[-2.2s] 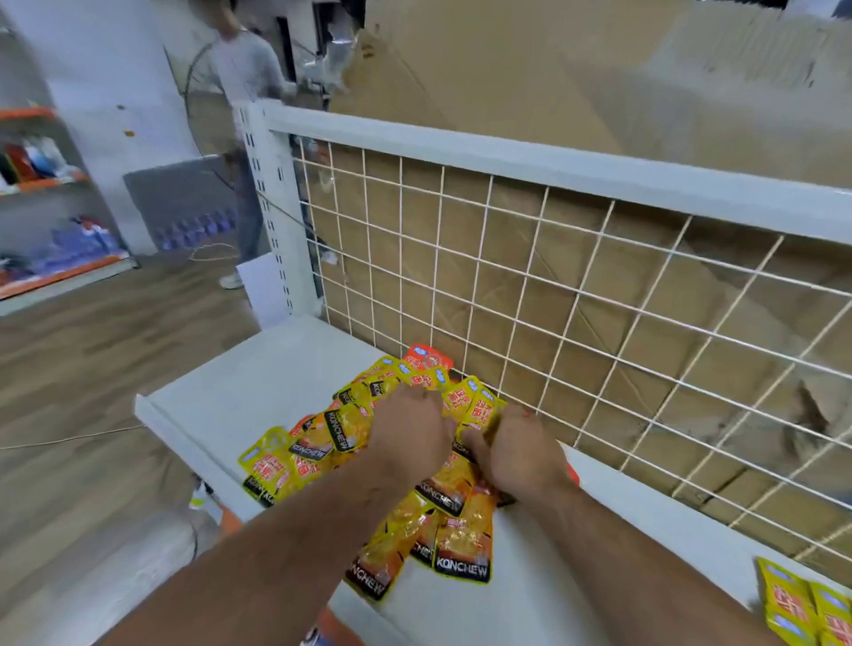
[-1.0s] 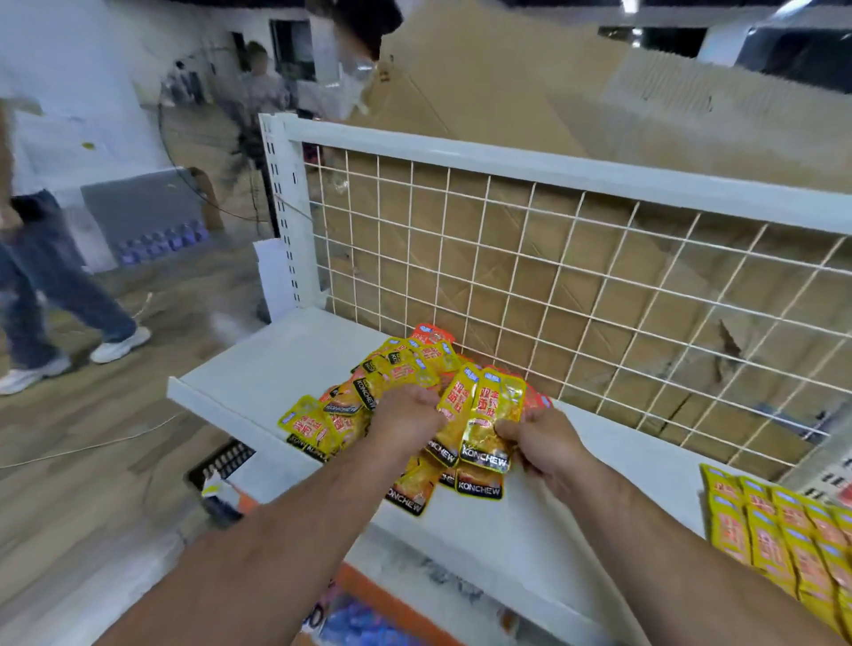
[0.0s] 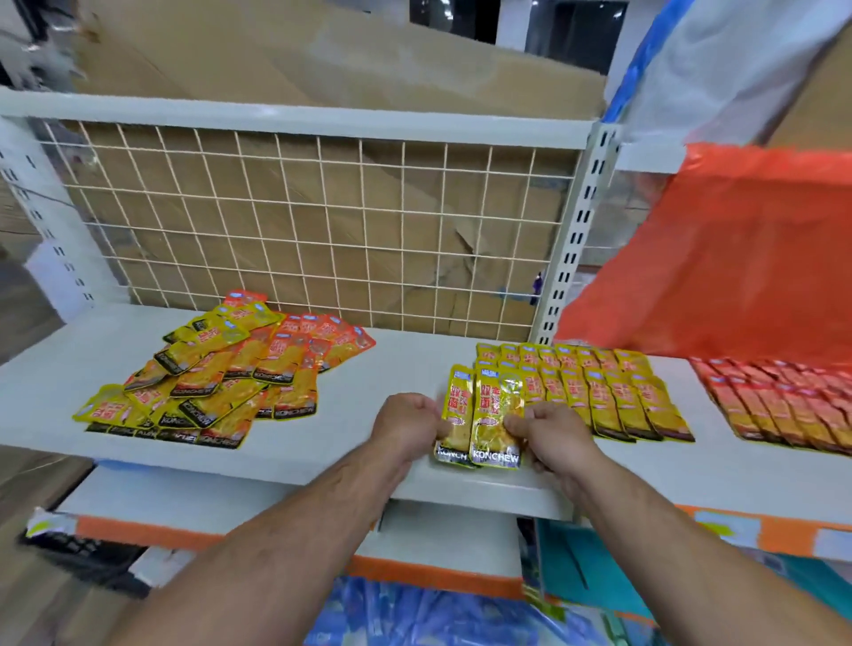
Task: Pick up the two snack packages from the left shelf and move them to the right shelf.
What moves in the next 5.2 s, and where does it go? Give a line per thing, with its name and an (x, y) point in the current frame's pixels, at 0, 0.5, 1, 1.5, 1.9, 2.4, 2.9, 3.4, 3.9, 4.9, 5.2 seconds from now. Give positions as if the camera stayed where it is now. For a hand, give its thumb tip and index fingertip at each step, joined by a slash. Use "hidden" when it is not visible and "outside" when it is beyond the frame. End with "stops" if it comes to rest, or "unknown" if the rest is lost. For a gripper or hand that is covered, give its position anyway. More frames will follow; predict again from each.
yellow snack packet: (457, 416) (490, 416) (491, 417) (488, 417) (487, 417) (488, 416) (487, 409) (486, 402) stops
yellow snack packet: (498, 417) (534, 423) (532, 423) (522, 424) (519, 419) (516, 420) (517, 413) stops
red and orange snack packet: (281, 357) (281, 357) (281, 357) (281, 357) (281, 357) (281, 357) (281, 357) (281, 357) (291, 363) (314, 377) (366, 397)
red and orange snack packet: (300, 384) (300, 384) (300, 384) (300, 384) (300, 384) (300, 384) (300, 384) (300, 384) (300, 384) (354, 364) (406, 385)
left hand: (450, 433)/(445, 423) (487, 420)/(474, 420) (473, 418)/(473, 422) (486, 423)/(474, 422) (484, 424)/(473, 423) (482, 421)/(473, 421) (438, 411)/(422, 393) (315, 395)/(305, 390) (287, 351)/(261, 331) (296, 378)/(295, 379) (368, 409)/(357, 404)
right hand: (506, 422)/(534, 431) (542, 429)/(574, 434) (540, 426)/(571, 431) (531, 420)/(546, 438) (533, 416)/(550, 427) (539, 411)/(546, 409) (474, 406)/(474, 392) (362, 383)/(362, 367) (281, 388)/(319, 367) (360, 376)/(368, 373) (411, 394)/(425, 394)

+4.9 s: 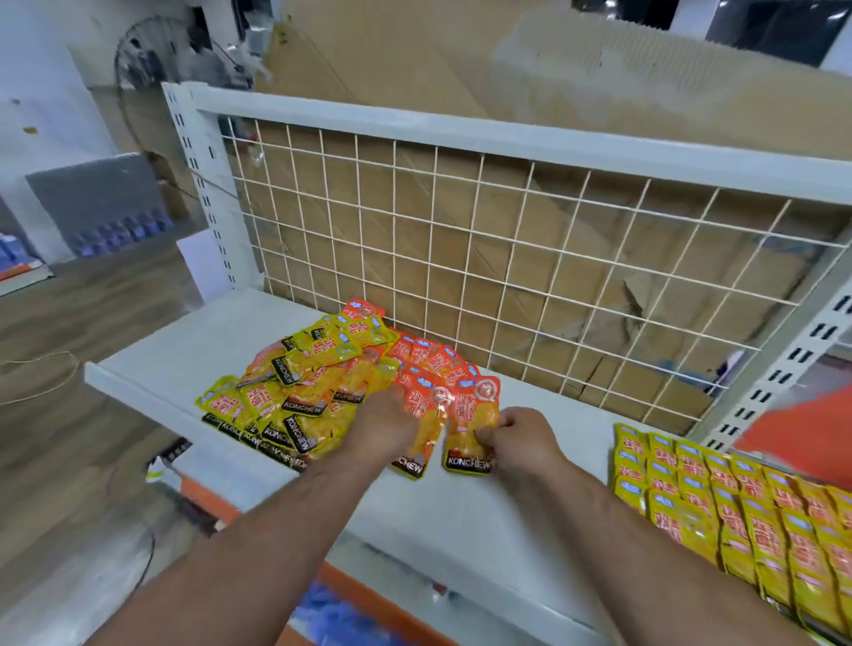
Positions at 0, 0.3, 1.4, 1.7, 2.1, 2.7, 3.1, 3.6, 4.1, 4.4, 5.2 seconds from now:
red and orange snack packet: (421, 424) (483, 480) outside outside outside outside outside outside outside outside outside
red and orange snack packet: (470, 424) (530, 474) outside outside outside outside outside outside outside outside outside
left hand: (403, 423)/(402, 421) (484, 497)/(473, 492) outside outside outside outside outside outside outside outside outside
right hand: (472, 437)/(484, 439) (534, 485)/(555, 494) outside outside unknown

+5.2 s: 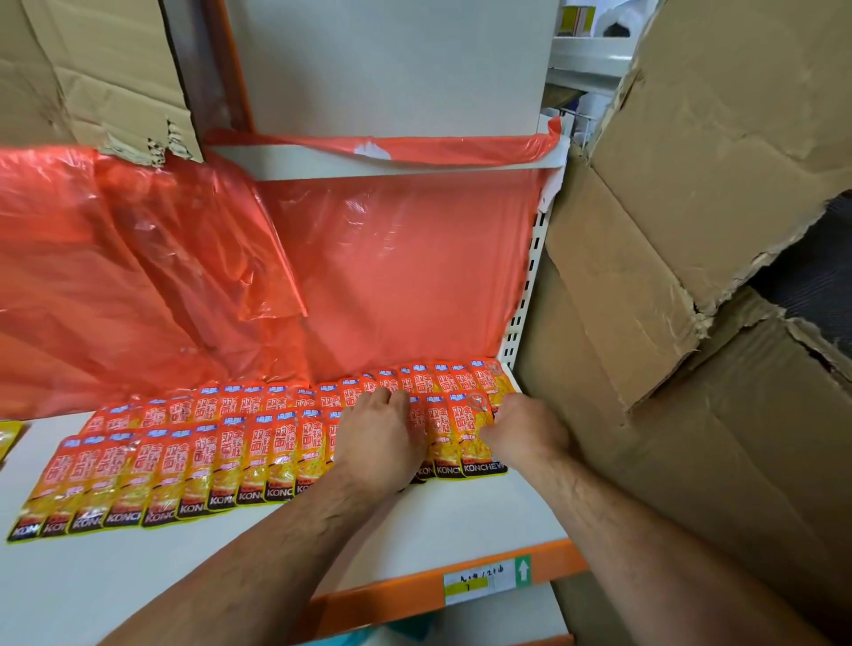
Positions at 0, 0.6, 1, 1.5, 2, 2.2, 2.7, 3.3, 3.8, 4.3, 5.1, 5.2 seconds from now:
left hand: (419, 419)/(402, 405) (308, 472)/(286, 427) (9, 598)/(8, 532) outside outside outside outside outside outside outside outside outside
right hand: (490, 424)/(503, 424) (330, 476)/(335, 420) (57, 591)/(79, 505) outside outside outside outside outside outside outside outside outside

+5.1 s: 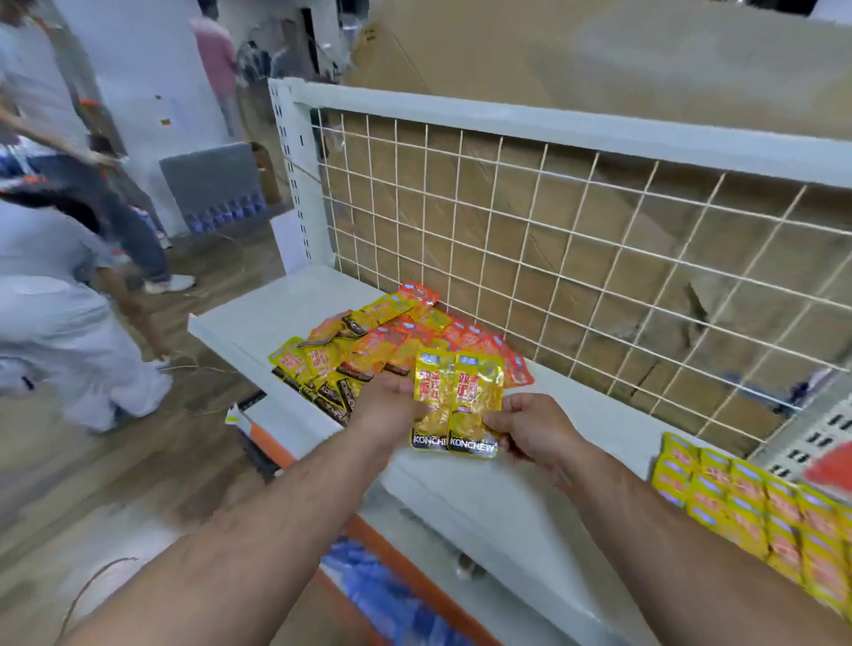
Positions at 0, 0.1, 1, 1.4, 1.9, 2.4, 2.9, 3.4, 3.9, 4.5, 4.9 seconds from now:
yellow snack packet: (433, 400) (447, 420) outside outside (758, 603) (747, 602) (748, 598) stops
yellow snack packet: (475, 404) (492, 422) outside outside outside outside outside (814, 637) (812, 638) hidden hidden
left hand: (429, 409)/(415, 400) (444, 431)/(430, 423) outside outside (733, 599)/(741, 602) (737, 592)/(724, 585) (758, 582)/(735, 581) (742, 591)/(717, 583) (739, 592)/(708, 551) (577, 561)/(535, 499) (419, 448)/(410, 410)
right hand: (484, 420)/(498, 425) (502, 442)/(516, 445) outside outside outside outside outside outside outside/(851, 644) (618, 568)/(604, 500) (449, 455)/(453, 414)

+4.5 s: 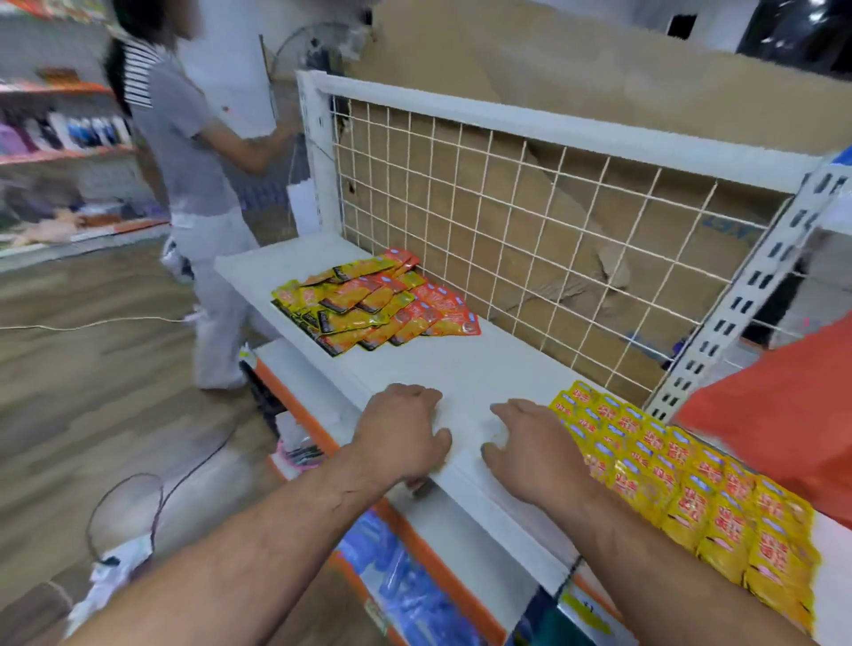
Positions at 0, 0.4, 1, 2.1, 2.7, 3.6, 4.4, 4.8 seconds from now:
red and orange snack packet: hidden hidden hidden (335, 263) (368, 368) outside outside hidden
red and orange snack packet: (351, 293) (351, 293) hidden (385, 272) (397, 378) outside outside hidden
left hand: (452, 428)/(438, 393) (361, 351)/(363, 328) (351, 296)/(346, 293) (323, 278)/(331, 279) (379, 381)/(381, 375) outside outside unknown
right hand: (485, 441)/(492, 402) (384, 359)/(396, 335) (362, 295)/(380, 290) (383, 292)/(387, 293) (409, 399)/(413, 402) outside outside unknown

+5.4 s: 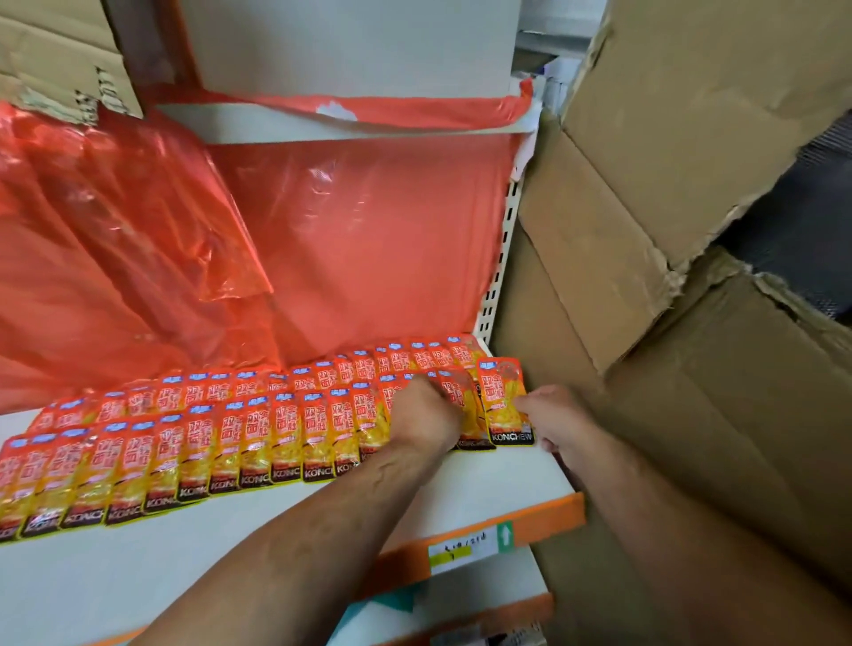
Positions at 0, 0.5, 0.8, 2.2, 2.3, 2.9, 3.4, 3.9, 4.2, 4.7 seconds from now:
red and orange snack packet: (503, 401) (496, 401) (489, 400) (475, 416) (475, 416) hidden hidden hidden hidden hidden
left hand: (443, 408)/(445, 403) (452, 401)/(438, 393) (443, 390)/(425, 389) (199, 501)/(184, 456) (131, 533)/(118, 484) outside outside outside outside outside
right hand: (517, 401)/(523, 411) (506, 394)/(510, 409) (497, 397)/(515, 408) (239, 485)/(249, 431) (178, 515)/(194, 451) outside outside outside outside outside

